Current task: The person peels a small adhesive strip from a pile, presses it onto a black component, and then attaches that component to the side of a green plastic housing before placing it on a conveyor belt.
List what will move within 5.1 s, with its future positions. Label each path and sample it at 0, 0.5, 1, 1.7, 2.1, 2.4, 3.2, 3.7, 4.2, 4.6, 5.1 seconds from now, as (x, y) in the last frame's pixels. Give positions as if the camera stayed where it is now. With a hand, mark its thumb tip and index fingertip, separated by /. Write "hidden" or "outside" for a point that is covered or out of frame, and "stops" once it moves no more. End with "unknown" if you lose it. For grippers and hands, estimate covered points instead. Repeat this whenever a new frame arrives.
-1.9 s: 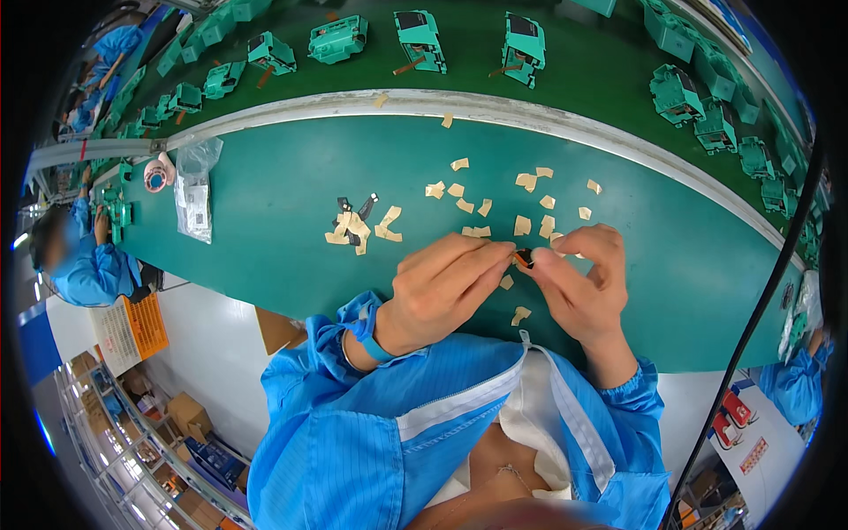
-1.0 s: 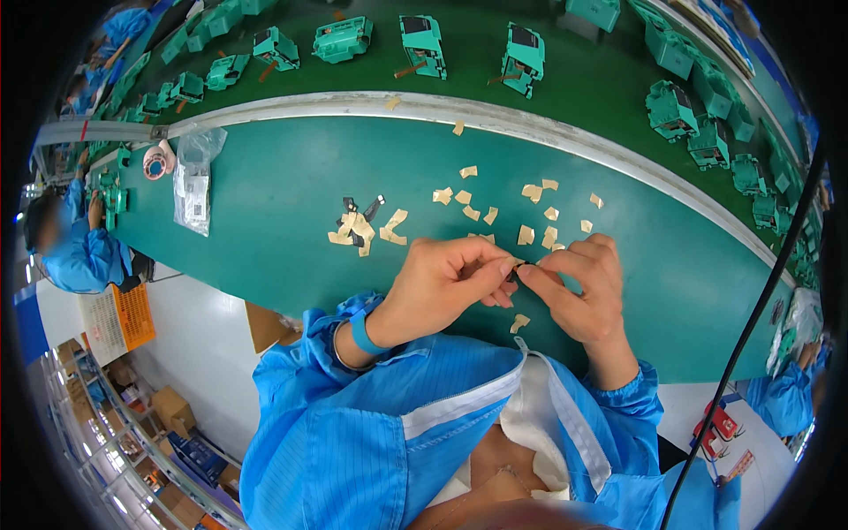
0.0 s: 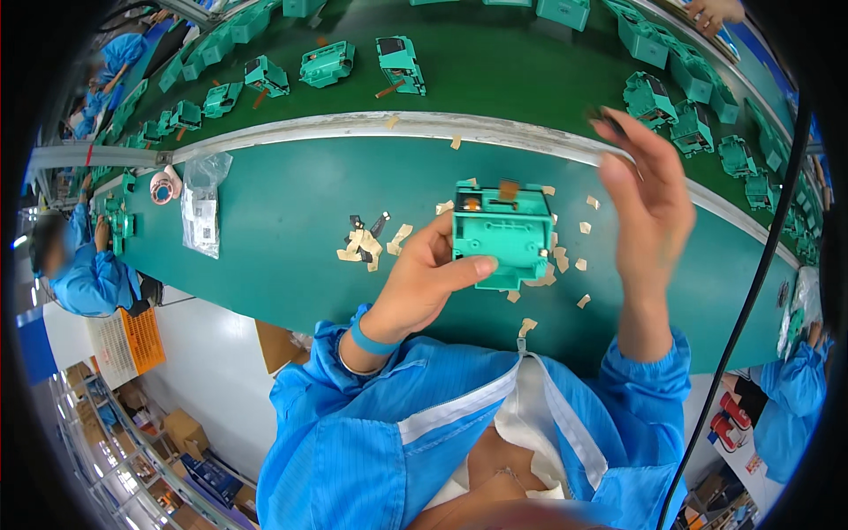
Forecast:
green plastic housing: (501, 235) (499, 233) (495, 231) (498, 232) (501, 230) (486, 222) (520, 233) (518, 232) (517, 231) (412, 66) (387, 57)
small black flexible component: (610, 123) (571, 261) (572, 262) (567, 258) (558, 253) (534, 261) (513, 278) (513, 276) (500, 269) hidden hidden
left hand: (495, 273)/(501, 219) (493, 269)/(487, 211) (489, 267)/(478, 210) (494, 266)/(480, 215) (486, 268)/(485, 218) (455, 262)/(452, 207) (463, 241)/(474, 207) unknown
right hand: (603, 155)/(622, 116) (559, 272)/(571, 254) (555, 270)/(572, 254) (552, 267)/(565, 249) (547, 267)/(562, 239) (560, 306)/(597, 226) (531, 270)/(546, 259) (526, 267)/(542, 257) (532, 254)/(530, 230) (575, 201)/(554, 196) (552, 211)/(544, 208)

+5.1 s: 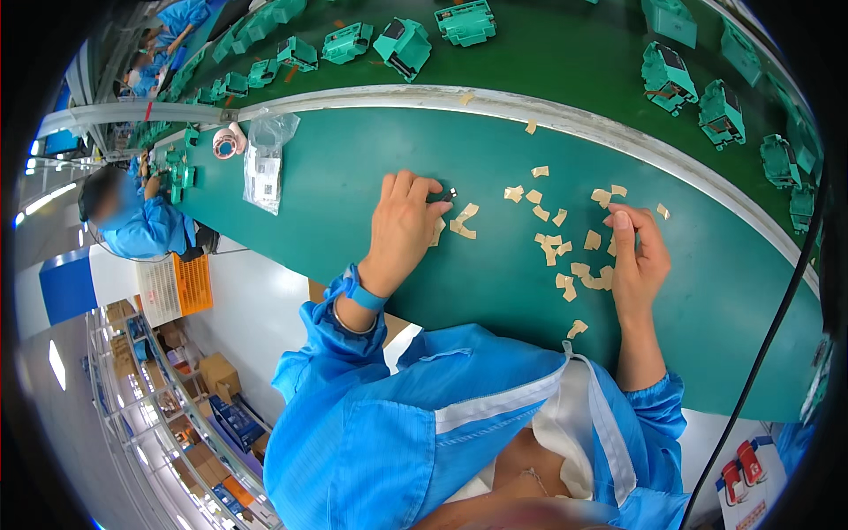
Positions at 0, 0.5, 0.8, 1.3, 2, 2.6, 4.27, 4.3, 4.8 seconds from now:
small black flexible component: (445, 196) (494, 235) (541, 275) (554, 273) (568, 276) (574, 287) (550, 299) (552, 299) (570, 290)
left hand: (443, 201)/(439, 193) (485, 238)/(482, 231) (531, 278)/(537, 274) (537, 275)/(543, 254) (541, 281)/(559, 266) (552, 291)/(562, 281) (523, 292)/(542, 279) (525, 292)/(546, 279) (547, 288)/(556, 276)
right hand: (620, 214)/(613, 209) (580, 234)/(571, 218) (555, 265)/(539, 253) (559, 274)/(550, 262) (571, 275)/(577, 259) (590, 296)/(606, 270) (563, 310)/(567, 288) (555, 312)/(561, 290) (576, 325)/(592, 281)

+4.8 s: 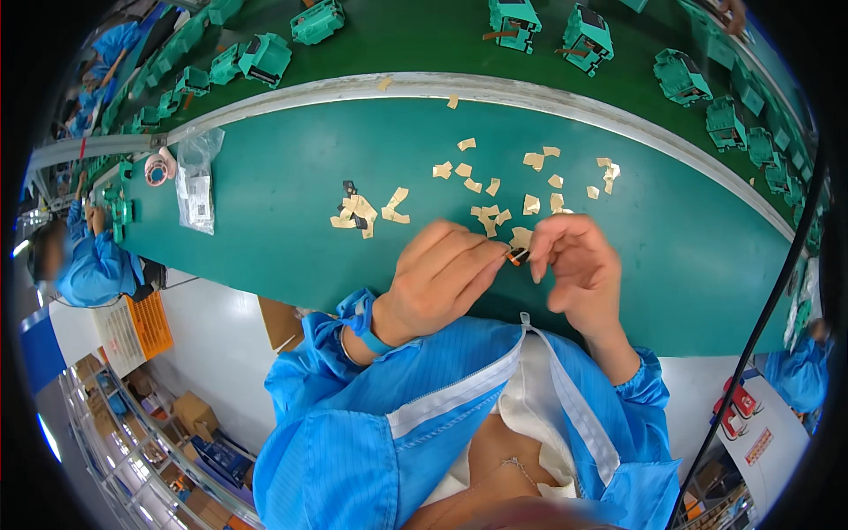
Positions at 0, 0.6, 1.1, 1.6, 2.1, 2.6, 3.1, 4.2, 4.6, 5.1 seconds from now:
green plastic housing: (587, 37) (587, 37) (587, 37) (587, 37) (557, 171) (486, 205) (480, 208) (476, 207) (466, 210) (468, 201)
small black flexible component: (518, 256) (524, 263) (516, 274) (535, 157) (539, 22) (590, 242) (572, 243) (557, 241) (540, 245) (519, 249)
left hand: (494, 259)/(501, 245) (505, 270)/(507, 261) (503, 263)/(507, 274) (486, 220)/(484, 216) (507, 216)/(455, 115) (489, 240)/(474, 177) (485, 239)/(467, 180) (489, 239)/(465, 178) (468, 243)/(460, 188) (452, 238)/(432, 170)
right hand: (531, 291)/(540, 243) (531, 279)/(523, 266) (529, 281)/(526, 268) (595, 99)/(652, 59) (560, 156)/(559, 41) (582, 263)/(599, 226) (561, 257)/(575, 226) (542, 248)/(559, 226) (542, 244)/(569, 182) (532, 247)/(548, 236)

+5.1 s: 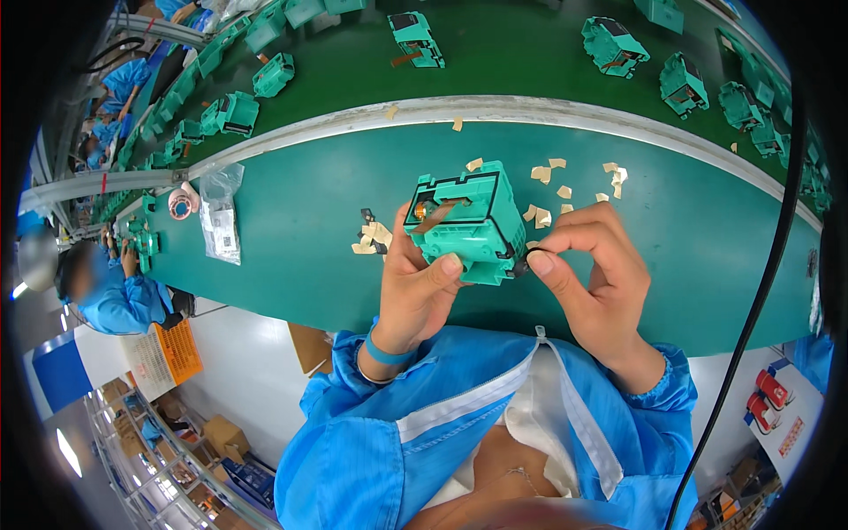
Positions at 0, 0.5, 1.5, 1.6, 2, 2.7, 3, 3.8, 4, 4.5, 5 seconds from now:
green plastic housing: (465, 223) (483, 221) (475, 220) (472, 219) (304, 74) (291, 72) stops
small black flexible component: (522, 262) (506, 268) (497, 264) (495, 263) hidden hidden hidden hidden hidden hidden hidden
small black flexible component: hidden hidden hidden hidden hidden hidden (405, 239) (482, 241) (502, 254) (510, 272) (517, 261)
left hand: (458, 258)/(438, 194) (452, 243)/(460, 199) (451, 243)/(462, 203) (448, 249)/(460, 205) (307, 89)/(297, 85) (411, 235)/(401, 220) (412, 242)/(406, 230) (472, 246)/(464, 220) (468, 255)/(488, 237) (497, 278)/(500, 261) (493, 263)/(500, 250)
right hand: (533, 260)/(547, 248) (519, 261)/(534, 250) (562, 195)/(580, 165) (536, 231)/(540, 197) (574, 189)/(555, 183) (558, 199)/(550, 196) (540, 218)/(534, 213) (494, 245)/(496, 233) (503, 264)/(502, 252) (521, 272)/(513, 258) (547, 267)/(554, 256)

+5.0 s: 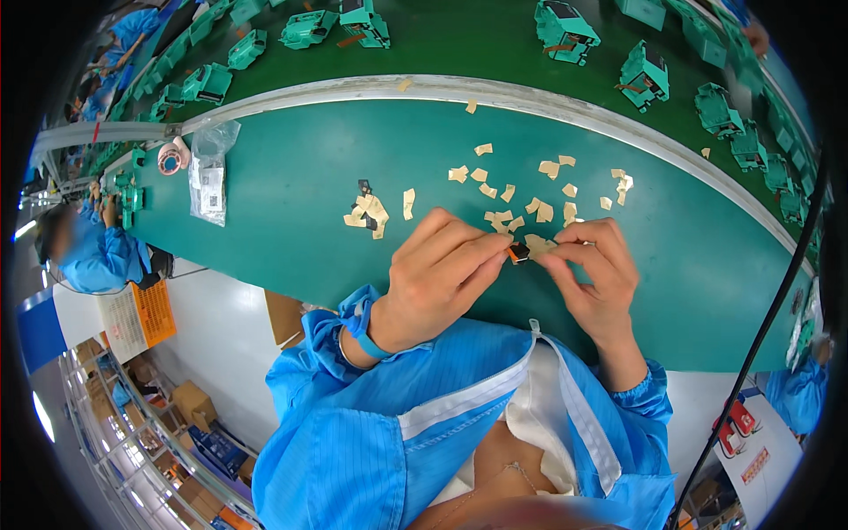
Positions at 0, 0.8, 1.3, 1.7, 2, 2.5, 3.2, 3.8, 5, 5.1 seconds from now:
green plastic housing: (644, 74) (644, 74) (644, 74) (644, 74) (599, 94) (489, 202) (481, 200) (480, 197) (498, 201) (499, 201)
small black flexible component: (518, 252) (524, 266) (521, 268) (610, 137) (655, 50) (590, 241) (566, 234) (565, 231) (507, 249) (507, 249)
left hand: (493, 251)/(504, 238) (513, 260)/(523, 264) (508, 260)/(518, 265) (489, 220)/(483, 216) (490, 218)/(483, 152) (514, 241)/(510, 187) (511, 248)/(468, 187) (513, 248)/(466, 190) (470, 235)/(486, 194) (468, 235)/(484, 194)
right hand: (545, 262)/(554, 251) (537, 271)/(536, 265) (536, 270)/(534, 263) (630, 100)/(690, 86) (643, 94)/(676, 63) (593, 253)/(611, 230) (550, 245)/(569, 222) (547, 241)/(567, 222) (533, 241)/(549, 233) (533, 239)/(548, 235)

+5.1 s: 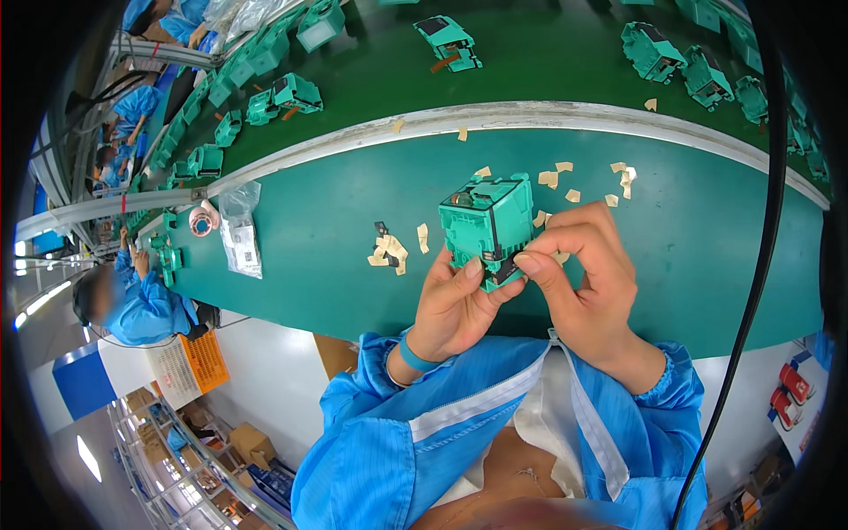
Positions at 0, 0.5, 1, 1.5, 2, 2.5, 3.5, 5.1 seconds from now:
green plastic housing: (486, 227) (482, 227) (477, 227) (465, 231) (462, 238) (465, 235) (419, 89) (419, 89)
small black flexible component: hidden hidden hidden hidden hidden hidden (436, 239) (507, 253)
right hand: (525, 256)/(537, 251) (519, 257)/(532, 249) (525, 236)/(544, 211) (518, 251)/(518, 233) (525, 264)/(528, 227) (530, 259)/(529, 228) (525, 190)/(516, 175) (532, 272)/(540, 236)

